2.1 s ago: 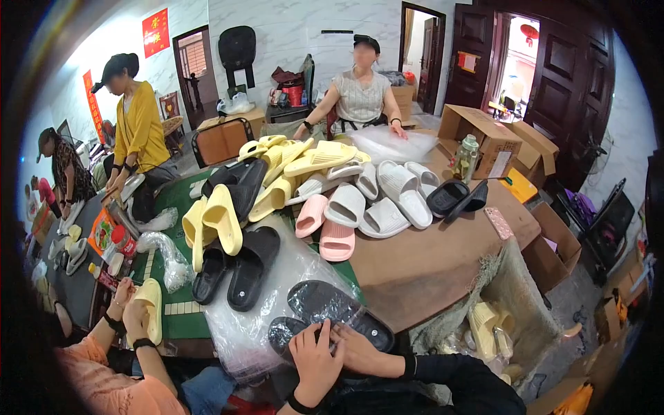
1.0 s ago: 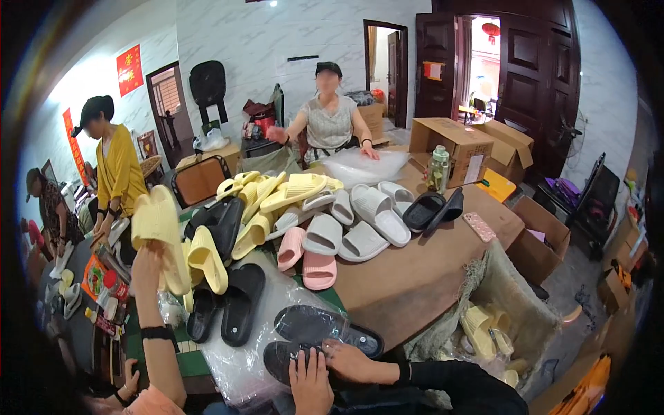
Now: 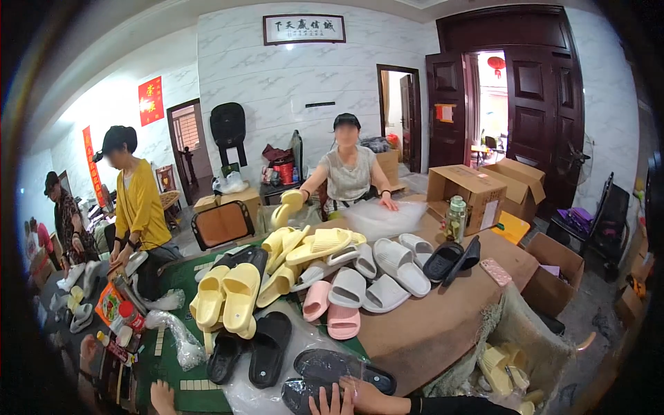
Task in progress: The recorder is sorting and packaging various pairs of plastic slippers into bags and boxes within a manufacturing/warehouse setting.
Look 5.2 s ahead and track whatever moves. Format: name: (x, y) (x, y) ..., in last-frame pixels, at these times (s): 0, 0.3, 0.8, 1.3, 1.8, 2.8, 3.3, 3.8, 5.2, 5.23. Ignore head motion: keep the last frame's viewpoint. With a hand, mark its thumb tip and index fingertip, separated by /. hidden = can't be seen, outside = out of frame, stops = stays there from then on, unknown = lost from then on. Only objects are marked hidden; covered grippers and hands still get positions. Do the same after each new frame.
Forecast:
pair of black slippers: (334, 381) (335, 380) (355, 377) (366, 383) (367, 386) (418, 371) (434, 369) (398, 356) (419, 328) (419, 327)
clear plastic bag: (306, 373) (313, 369) (329, 367) (331, 368) (341, 373) (398, 349) (393, 329) (388, 345) (421, 338) (422, 338)
left hand: (350, 406)/(344, 389) (343, 410)/(337, 395) (351, 412)/(348, 394) (380, 413)/(377, 398) (392, 414)/(392, 397) outside/(419, 401) (428, 403)/(440, 386) (398, 398)/(416, 381) outside/(436, 400) outside/(433, 401)
right hand: (339, 398)/(335, 388) (346, 403)/(341, 394) (367, 409)/(359, 398) (376, 404)/(375, 391) (379, 401)/(377, 385) (416, 407)/(419, 397) (430, 402)/(434, 394) (404, 388)/(404, 376) (423, 331)/(420, 327) (424, 330)/(421, 325)

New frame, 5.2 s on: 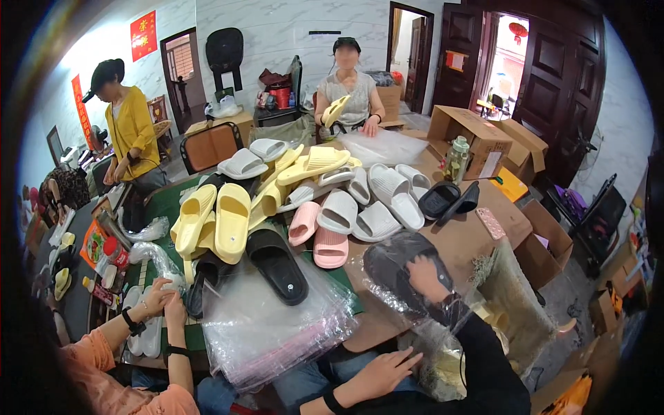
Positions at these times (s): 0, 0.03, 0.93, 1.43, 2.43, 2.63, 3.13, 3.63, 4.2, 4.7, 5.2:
black slipper: (277, 266) (277, 266) (277, 266) (277, 266) (282, 265) (281, 262) (276, 298) stops
left hand: (410, 374)/(421, 352) (408, 374)/(418, 353) (316, 334)/(306, 313) (290, 356)/(282, 334) (296, 353)/(283, 335) (295, 351)/(283, 335) (296, 349)/(285, 334) (289, 353)/(273, 334) (189, 395)/(157, 400) (314, 364)/(297, 343) (323, 361)/(310, 342)
right hand: (412, 274)/(409, 268) (412, 273)/(410, 267) (362, 358)/(354, 347) (291, 339)/(275, 326) (303, 297)/(299, 271) (297, 294)/(299, 265) (311, 296)/(317, 274) (295, 271)/(290, 240) (322, 240)/(362, 198) (302, 256)/(359, 200) (283, 258)/(306, 204)

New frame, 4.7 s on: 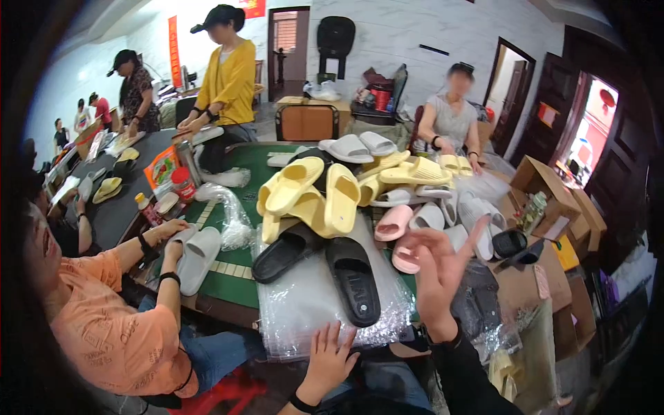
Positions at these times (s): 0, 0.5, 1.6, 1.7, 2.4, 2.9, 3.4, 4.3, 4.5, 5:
black slipper: (353, 280) (353, 280) (353, 280) (353, 280) (353, 280) (353, 280) (353, 280) (348, 282) (363, 294) (373, 290)
left hand: (356, 355)/(352, 331) (360, 356)/(359, 334) (352, 349)/(349, 333) (354, 347)/(352, 330) (345, 352)/(343, 332) (349, 356)/(348, 336) (343, 354)/(341, 331) (336, 354)/(338, 329) (344, 350)/(344, 328) (339, 349)/(337, 330)
right hand: (423, 249)/(480, 217) (391, 246)/(430, 206) (406, 331)/(466, 191) (444, 313)/(481, 190) (408, 268)/(416, 246) (377, 300)/(397, 254) (306, 337)/(297, 300) (345, 321)/(355, 290) (357, 328)/(367, 298) (355, 328)/(368, 300)

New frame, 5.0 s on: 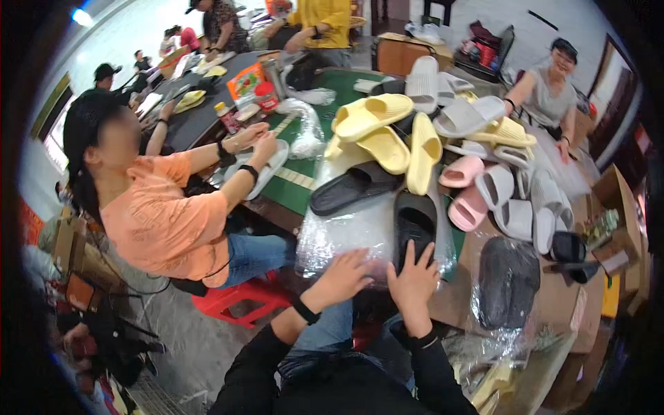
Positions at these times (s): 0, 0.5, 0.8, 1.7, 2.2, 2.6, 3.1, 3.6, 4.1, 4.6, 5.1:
black slipper: (415, 231) (400, 236) (405, 226) (401, 233) stops
bunch of yellow slippers: (389, 135) (389, 135) (391, 136) (384, 141) (380, 137) (387, 119) (406, 131) (390, 134) (383, 130) (391, 126) (405, 80)
left hand: (366, 281)/(372, 262) (345, 226)/(351, 207) (358, 161)/(347, 123) (352, 157)/(356, 126) (353, 148)/(355, 126) (352, 134)/(349, 116) (361, 138)/(359, 118) (361, 142)/(360, 125) (353, 142)/(351, 124) (343, 137)/(342, 118) (349, 92)/(348, 79)
right hand: (388, 266)/(411, 242) (378, 258)/(390, 236) (366, 261)/(373, 239) (375, 264)/(380, 241) (372, 264)/(377, 241) (366, 261)/(372, 238) (364, 267)/(365, 246) (329, 247)/(323, 154) (398, 150)/(397, 105) (382, 258)/(386, 238) (379, 259)/(387, 241)

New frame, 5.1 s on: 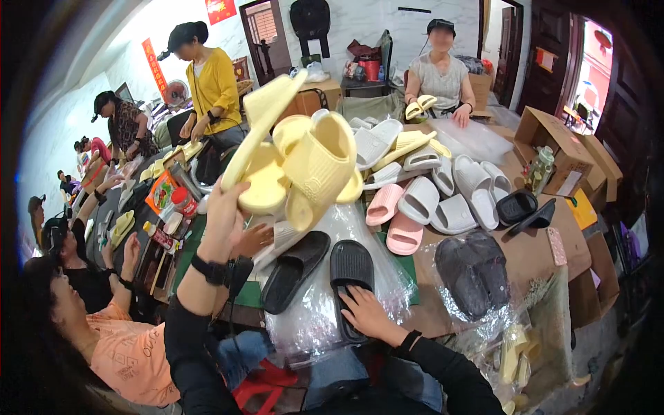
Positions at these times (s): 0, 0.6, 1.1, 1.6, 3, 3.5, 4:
bunch of yellow slippers: (293, 158) (370, 112) (399, 136) (403, 141) (399, 162) stops
left hand: (251, 182)/(246, 168) (347, 130)/(330, 119) (403, 163)/(387, 128) (408, 162)/(405, 126) (178, 62)/(131, 49) (162, 171)/(115, 130) (270, 264)/(266, 238)
right hand: (345, 311)/(344, 293) (344, 313)/(343, 294) (343, 314)/(342, 295) (341, 313)/(341, 293) (345, 308)/(345, 288) (344, 304)/(343, 285) (342, 298)/(342, 282)

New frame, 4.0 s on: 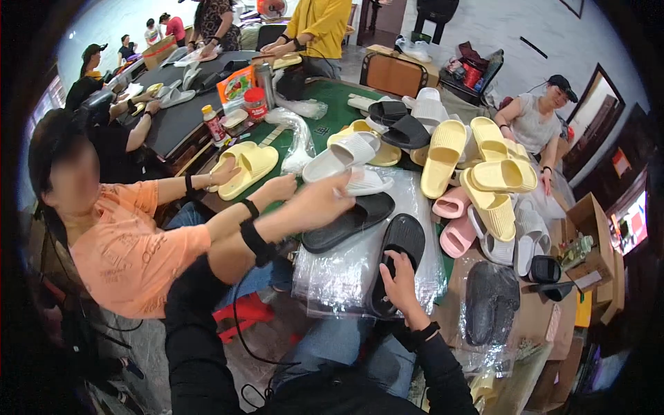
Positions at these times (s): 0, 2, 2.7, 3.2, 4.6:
black slipper: (396, 261) (410, 271) (404, 274) (430, 298) (412, 328)
black slipper: (349, 223) (377, 248) (374, 244) (384, 294) (370, 328)
light gray slipper: (365, 183) (352, 175) stops
left hand: (351, 204)/(356, 176) (362, 189)/(353, 182) (352, 223)/(355, 201) (341, 298)/(352, 277) (366, 294)/(381, 276)
right hand: (379, 267)/(385, 252) (371, 265)/(392, 248) (375, 246)/(395, 235) (393, 322)/(410, 300) (371, 337)/(386, 320)

